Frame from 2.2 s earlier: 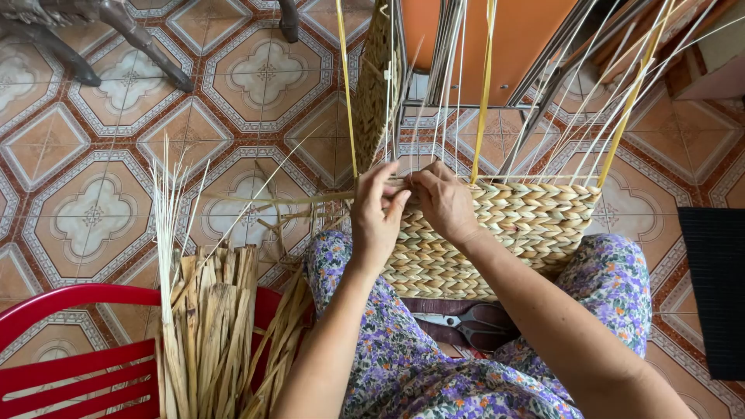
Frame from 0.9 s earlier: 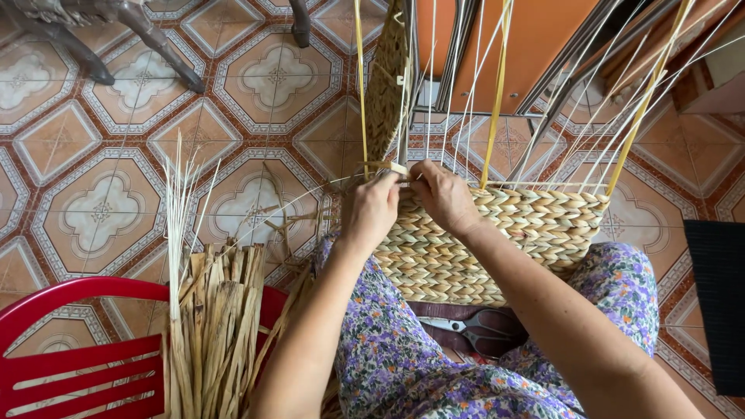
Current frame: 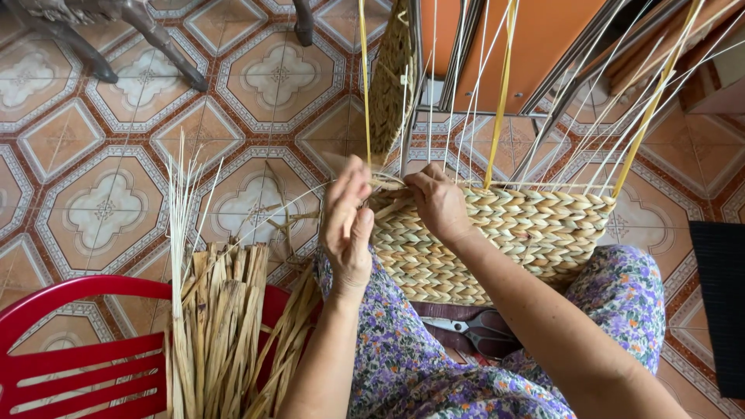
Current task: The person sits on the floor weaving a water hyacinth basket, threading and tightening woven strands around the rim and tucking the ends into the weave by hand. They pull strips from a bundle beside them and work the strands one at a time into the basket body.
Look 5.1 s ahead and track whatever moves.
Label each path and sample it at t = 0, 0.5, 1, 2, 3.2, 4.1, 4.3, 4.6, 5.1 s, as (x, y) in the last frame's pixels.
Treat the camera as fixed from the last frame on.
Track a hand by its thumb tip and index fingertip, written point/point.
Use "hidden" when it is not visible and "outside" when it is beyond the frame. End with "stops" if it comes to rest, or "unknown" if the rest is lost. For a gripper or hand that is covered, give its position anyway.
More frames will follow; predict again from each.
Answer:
long wide hyacinth strip: hidden hidden hidden hidden (517, 337) (547, 307) stops
thin hyacinth strip: hidden hidden hidden hidden hidden (267, 281) (277, 283) (279, 286) (403, 262)
hyacinth weaving strand: (378, 180) (371, 187) (394, 200) stops
left hand: (362, 211)/(357, 175) (379, 193)/(362, 196) (248, 232)/(243, 221) (267, 284)/(272, 282) (316, 230)/(320, 216) (240, 293)/(234, 290) (300, 311)/(287, 313) (270, 306)/(276, 313) (383, 293)/(389, 285)
right hand: (409, 182)/(408, 182) (408, 183)/(413, 182) (439, 192)/(434, 182) (454, 233)/(444, 230) (467, 257)/(462, 256) (492, 273)/(486, 256) (485, 279)/(478, 260) (474, 282)/(465, 266) (424, 247)/(419, 253)

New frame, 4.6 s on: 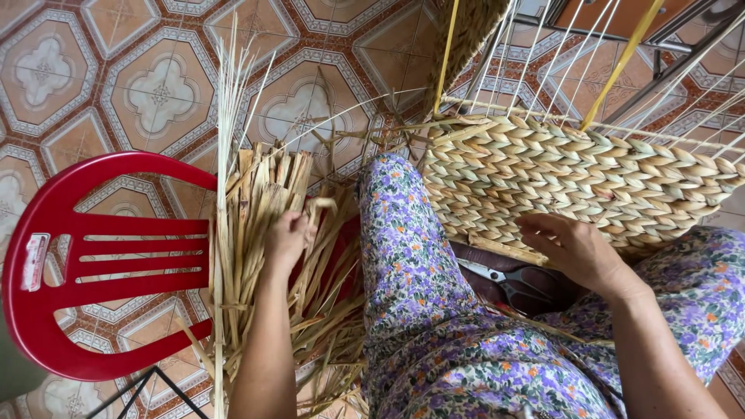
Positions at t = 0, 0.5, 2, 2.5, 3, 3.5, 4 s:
grey metal scissors: (504, 278) (504, 278) (504, 278) (504, 278) (502, 282) (570, 309) (646, 283)
thin hyacinth strip: (319, 206) (461, 200) (539, 199) (525, 160) (538, 164) (509, 159) (611, 203)
left hand: (307, 223)/(312, 231) (432, 228)/(440, 222) (510, 206)/(510, 211) (502, 169)/(511, 173) (517, 176)/(525, 180) (495, 169)/(495, 171) (601, 210)/(599, 211)
right hand: (527, 240)/(520, 222) (489, 188)/(481, 194) (591, 188)/(583, 182) (558, 283)/(556, 274) (520, 298)/(516, 274) (557, 331)/(545, 285) (619, 299)/(605, 267)

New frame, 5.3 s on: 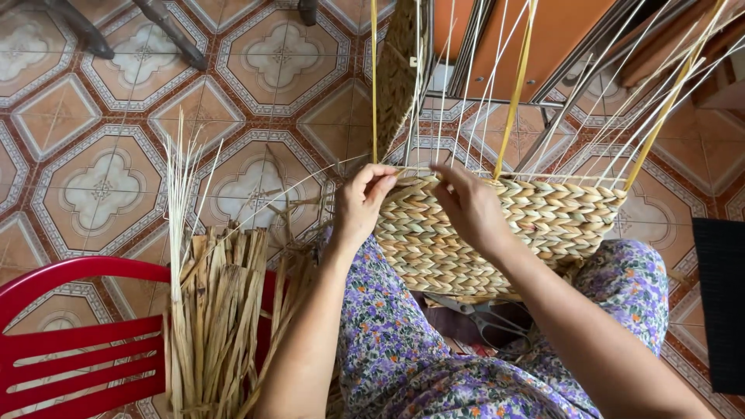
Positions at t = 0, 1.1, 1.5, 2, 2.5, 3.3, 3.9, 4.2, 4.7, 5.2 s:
thin hyacinth strip: (410, 170) (420, 175) (412, 171) (388, 168) (382, 134) (392, 139) (392, 145) (390, 169) (379, 180) (377, 159)
hyacinth weaving strand: (395, 188) (395, 188) (395, 188) (395, 188) (395, 188) (395, 188) (395, 188) (395, 188) (376, 186) (331, 124)
left hand: (391, 179)/(394, 175) (414, 177)/(411, 172) (400, 192)/(400, 168) (390, 164)/(372, 164) (392, 159)/(397, 158) (409, 147)/(405, 155) (385, 167)/(364, 145) (373, 178)/(360, 168) (373, 185)/(368, 185) (387, 165)/(400, 153)
right hand: (436, 188)/(433, 169) (429, 185)/(431, 188) (426, 156)/(430, 160) (403, 174)/(407, 169) (410, 176)/(416, 161) (421, 167)/(424, 164) (407, 174)/(407, 169) (408, 164)/(412, 164) (388, 185)/(383, 172) (403, 169)/(405, 170)

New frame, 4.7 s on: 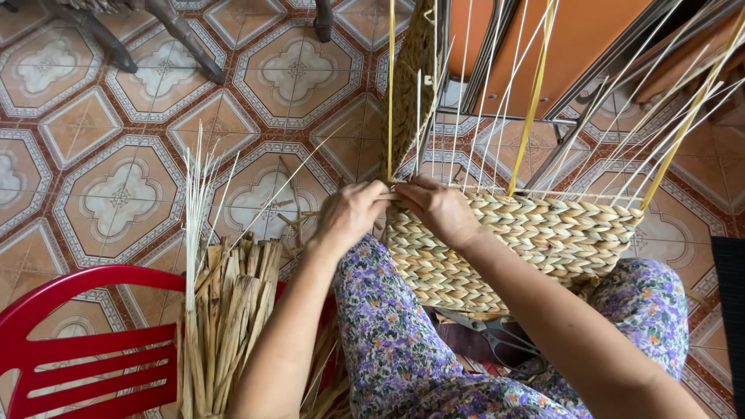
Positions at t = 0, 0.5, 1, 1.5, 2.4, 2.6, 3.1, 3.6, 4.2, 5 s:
thin hyacinth strip: (390, 193) (389, 173) (372, 184) (385, 193) hidden hidden hidden hidden hidden hidden
hyacinth weaving strand: (387, 199) (344, 139) (367, 130) (345, 158) (351, 159) (372, 161) (341, 177) (355, 210) (420, 241) (347, 177)
left hand: (384, 198)/(379, 199) (398, 179)/(411, 167) (370, 187)/(394, 190) (374, 201)/(375, 194) (380, 195)/(366, 192) (389, 211)/(384, 210) (383, 191)/(391, 186) (389, 192)/(393, 192) (382, 191)/(385, 191) (316, 167)/(316, 161)
right hand: (399, 199)/(395, 186) (414, 183)/(416, 184) (409, 183)/(407, 180) (405, 181)/(409, 184) (389, 189)/(393, 181) (394, 187)/(399, 184) (407, 214)/(393, 189) (430, 219)/(410, 204) (482, 249)/(469, 242) (406, 200)/(401, 192)

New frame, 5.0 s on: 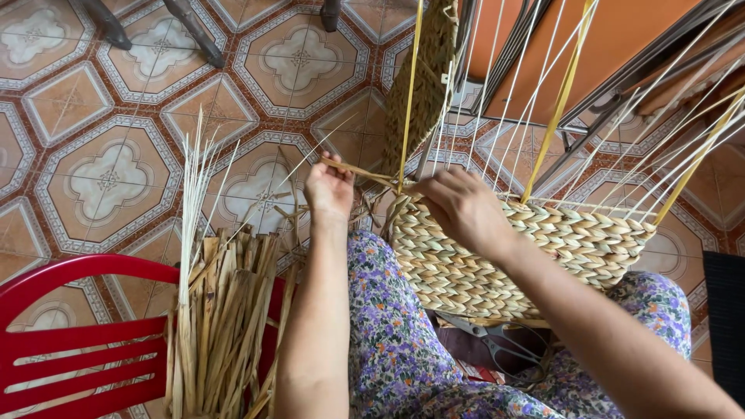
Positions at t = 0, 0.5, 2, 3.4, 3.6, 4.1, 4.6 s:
left hand: (327, 160)/(328, 154) (371, 212)/(379, 220) (399, 187)/(400, 183) (399, 188)/(405, 178) (392, 182)/(403, 177) (390, 182)/(397, 183) (386, 182)/(391, 175)
right hand: (422, 200)/(417, 191) (379, 175)/(400, 178) (397, 161)/(401, 165) (422, 186)/(434, 178) (420, 189)/(434, 184) (413, 179)/(422, 180) (398, 180)/(412, 181)

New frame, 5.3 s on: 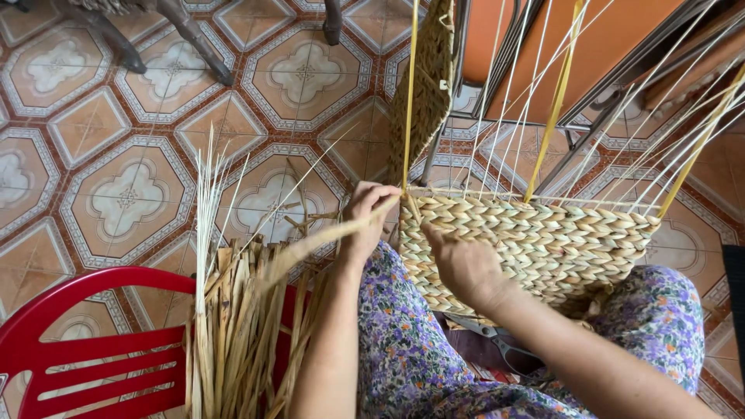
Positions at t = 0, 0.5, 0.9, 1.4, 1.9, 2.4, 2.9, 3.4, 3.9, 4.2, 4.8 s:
hyacinth weaving strand: (326, 236) (478, 149) (422, 190) (432, 197) (428, 200) (434, 202) (450, 220) (434, 202) (453, 203) (442, 190) (437, 198)
left hand: (397, 198)/(398, 195) (404, 192)/(404, 189) (413, 191)/(414, 193) (409, 189)/(413, 188) (414, 204)/(416, 195) (420, 196)/(418, 193) (415, 197)/(416, 195) (414, 194)/(413, 190) (410, 190)/(415, 190) (410, 190)/(411, 189) (430, 202)/(430, 193)
right hand: (447, 255)/(432, 231) (428, 189)/(424, 174) (429, 210)/(424, 196) (452, 202)/(461, 197) (444, 211)/(443, 216) (457, 189)/(443, 171) (438, 178)/(438, 165) (439, 205)/(437, 184) (443, 191)/(442, 169) (434, 198)/(429, 199) (442, 206)/(457, 196)

